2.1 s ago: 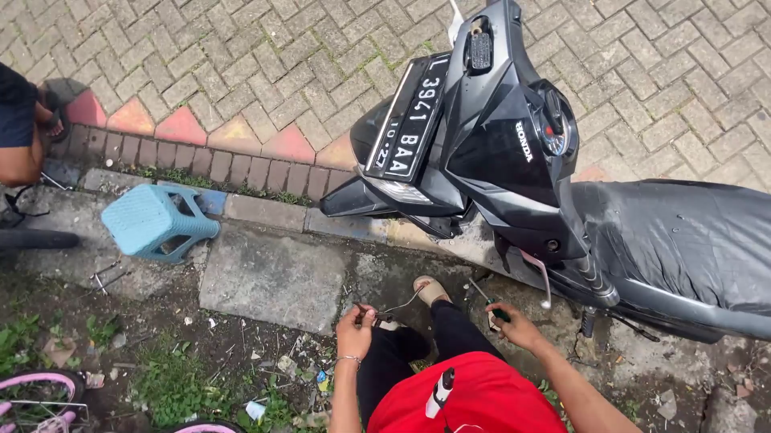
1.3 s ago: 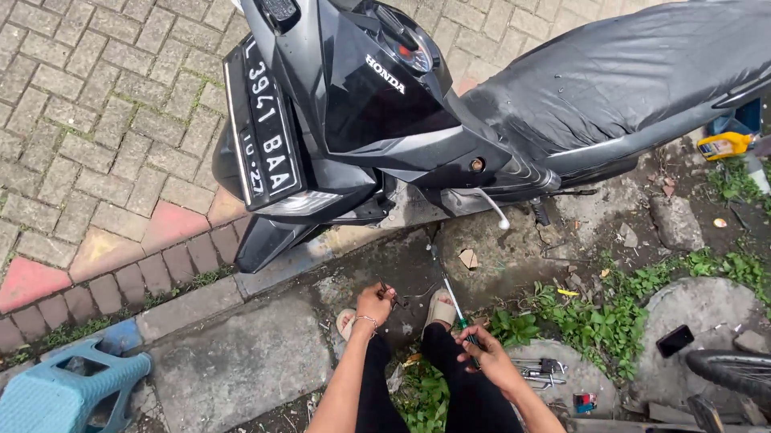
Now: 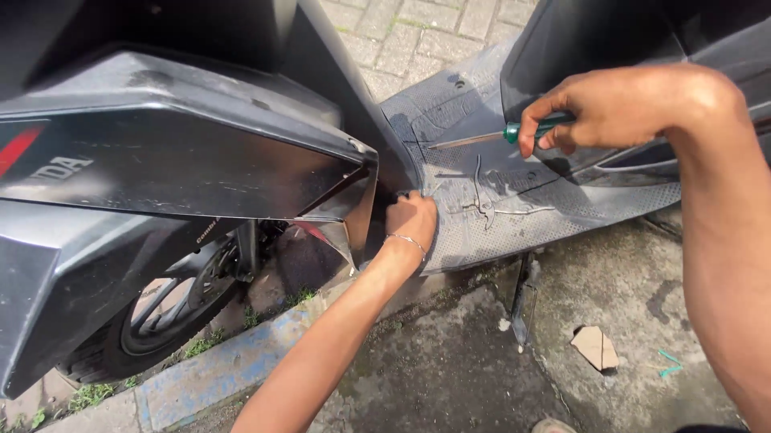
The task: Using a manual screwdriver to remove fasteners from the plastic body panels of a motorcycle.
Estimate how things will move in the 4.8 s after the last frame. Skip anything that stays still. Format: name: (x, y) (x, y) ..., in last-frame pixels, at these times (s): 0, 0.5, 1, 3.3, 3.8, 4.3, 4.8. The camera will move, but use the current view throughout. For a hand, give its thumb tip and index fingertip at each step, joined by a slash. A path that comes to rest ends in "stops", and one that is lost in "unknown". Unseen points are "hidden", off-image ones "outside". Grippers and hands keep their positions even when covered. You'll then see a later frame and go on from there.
green-handled screwdriver: (508, 133) (521, 135) (505, 293) (487, 286) (487, 306) (481, 301) (475, 300)
left hand: (410, 225)/(422, 212) (438, 238)/(443, 228) (437, 286)/(439, 284) (428, 248)/(433, 237) (431, 254)/(433, 249) (429, 251)/(433, 246) (424, 252)/(427, 246)
right hand: (549, 147)/(530, 162) (551, 151)/(538, 161) (521, 322)/(503, 286) (506, 292)/(488, 278) (498, 328)/(488, 296) (493, 321)/(482, 291) (485, 321)/(476, 289)

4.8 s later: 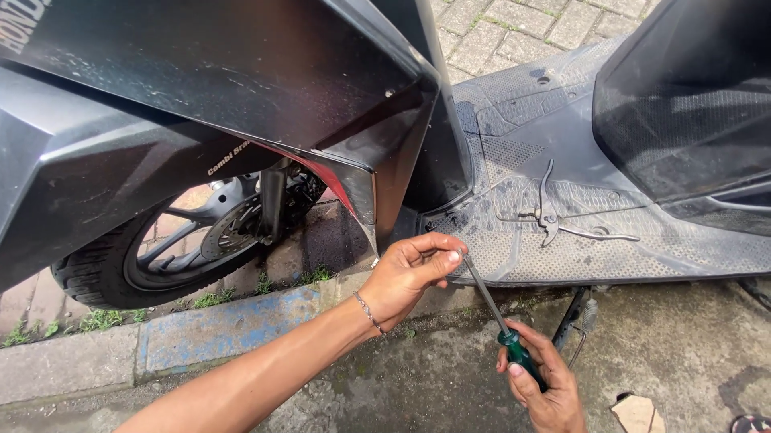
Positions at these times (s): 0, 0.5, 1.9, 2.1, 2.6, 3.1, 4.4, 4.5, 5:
green-handled screwdriver: (506, 334) (505, 337) (490, 330) (491, 330) (503, 328) (498, 291) (490, 262) (490, 261) (491, 246)
small dark screw: (463, 254) (464, 256) (458, 250) (457, 249) (449, 254) (413, 251) (403, 240) (401, 239) (410, 237)
left hand: (457, 258)/(463, 253) (460, 259)/(465, 252) (454, 250)/(459, 249) (454, 251)/(458, 249) (446, 257)/(451, 254) (409, 253)/(418, 247) (416, 251)/(419, 240) stops
right hand: (513, 362)/(510, 322) (513, 365)/(508, 325) (499, 359)/(496, 321) (497, 359)/(497, 321) (504, 362)/(514, 319) (516, 322)/(499, 272) (512, 290)/(483, 246) (510, 289)/(483, 246) (517, 268)/(483, 233)

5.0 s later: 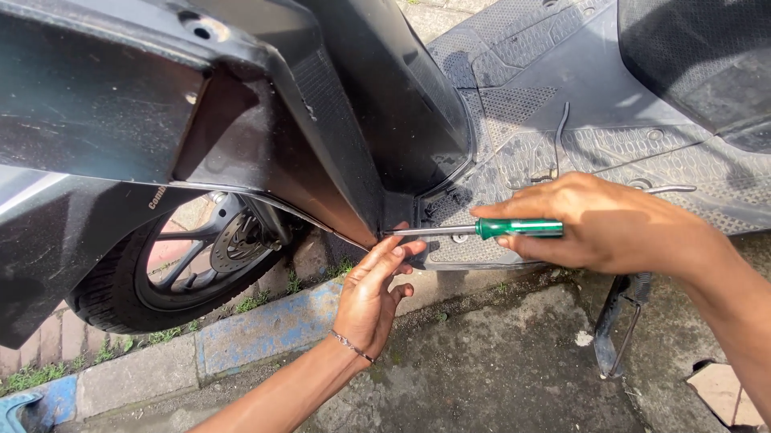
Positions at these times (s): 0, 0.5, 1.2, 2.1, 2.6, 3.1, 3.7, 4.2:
small dark screw: (382, 233) (387, 232) (388, 243) (380, 245) (383, 243) (381, 244) (384, 245) (382, 251)
left hand: (402, 250)/(408, 233) (428, 219)/(446, 213) (420, 229)/(431, 214) (431, 229)/(441, 228) (425, 229)/(429, 228) (438, 230)/(446, 219) (445, 235)/(451, 221) (447, 229)/(453, 226)
right hand: (514, 250)/(469, 213) (499, 236)/(510, 233) (517, 234)/(514, 233) (523, 253)/(514, 209) (529, 257)/(516, 224) (524, 255)/(507, 214) (511, 246)/(516, 230) (527, 263)/(515, 215)

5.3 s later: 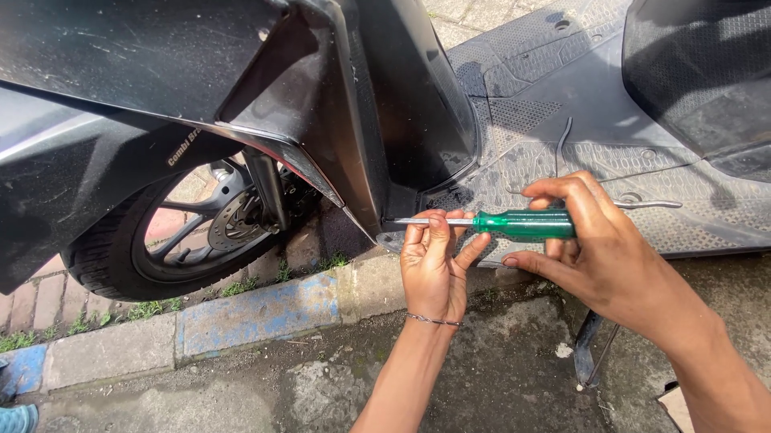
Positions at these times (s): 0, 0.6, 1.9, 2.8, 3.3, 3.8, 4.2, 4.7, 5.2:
left hand: (437, 217)/(441, 217) (448, 226)/(450, 223) (425, 214)/(432, 212) (428, 219)/(435, 205) (427, 214)/(433, 209) (422, 216)/(430, 212) (425, 221)/(433, 210) (417, 217)/(427, 211) (410, 216)/(421, 214)
right hand: (520, 261)/(522, 202) (507, 272)/(509, 216) (511, 243)/(514, 203) (509, 250)/(500, 220) (521, 237)/(515, 197) (517, 253)/(508, 203) (505, 230)/(502, 236) (510, 248)/(502, 204) (511, 254)/(501, 217)

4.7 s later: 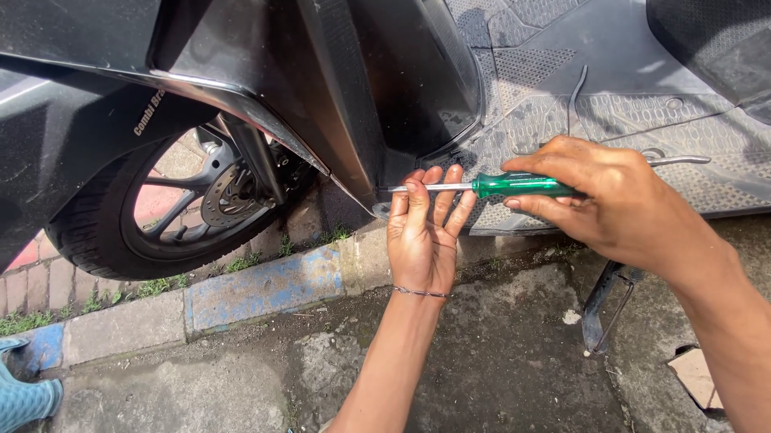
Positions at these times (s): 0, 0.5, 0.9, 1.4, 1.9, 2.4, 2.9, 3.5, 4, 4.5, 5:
left hand: (412, 184)/(422, 178) (405, 184)/(417, 181) (408, 190)/(419, 174) (424, 188)/(426, 181) (404, 187)/(420, 165) (402, 185)/(412, 179) (402, 191)/(413, 183) (397, 188)/(409, 179) (389, 192)/(405, 181) (410, 191)/(423, 180) (419, 191)/(436, 179)
right hand: (512, 214)/(502, 165) (513, 220)/(502, 180) (493, 201)/(492, 185) (515, 221)/(503, 176) (505, 197)/(484, 161) (506, 210)/(497, 163) (491, 211)/(487, 175) (482, 179)/(489, 159) (487, 202)/(473, 175) (501, 193)/(481, 163) (512, 196)/(505, 172)

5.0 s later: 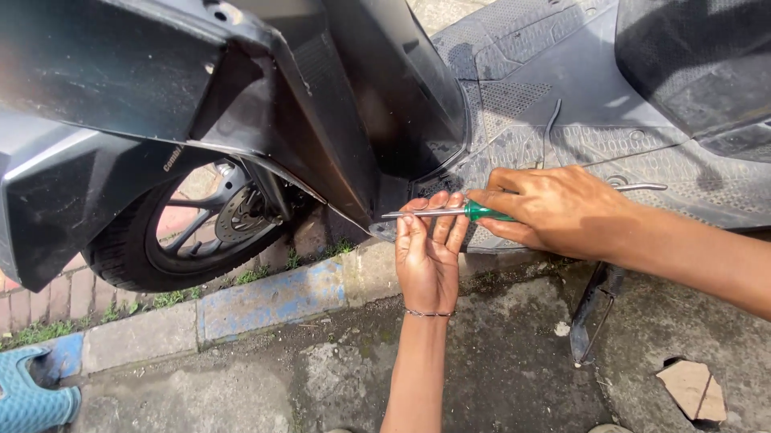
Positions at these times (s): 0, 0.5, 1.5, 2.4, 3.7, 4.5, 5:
right hand: (486, 224)/(482, 201) (481, 226)/(475, 205) (476, 227)/(467, 204) (476, 230)/(460, 195) (464, 230)/(492, 212) (468, 232)/(477, 200) (471, 229)/(481, 216)

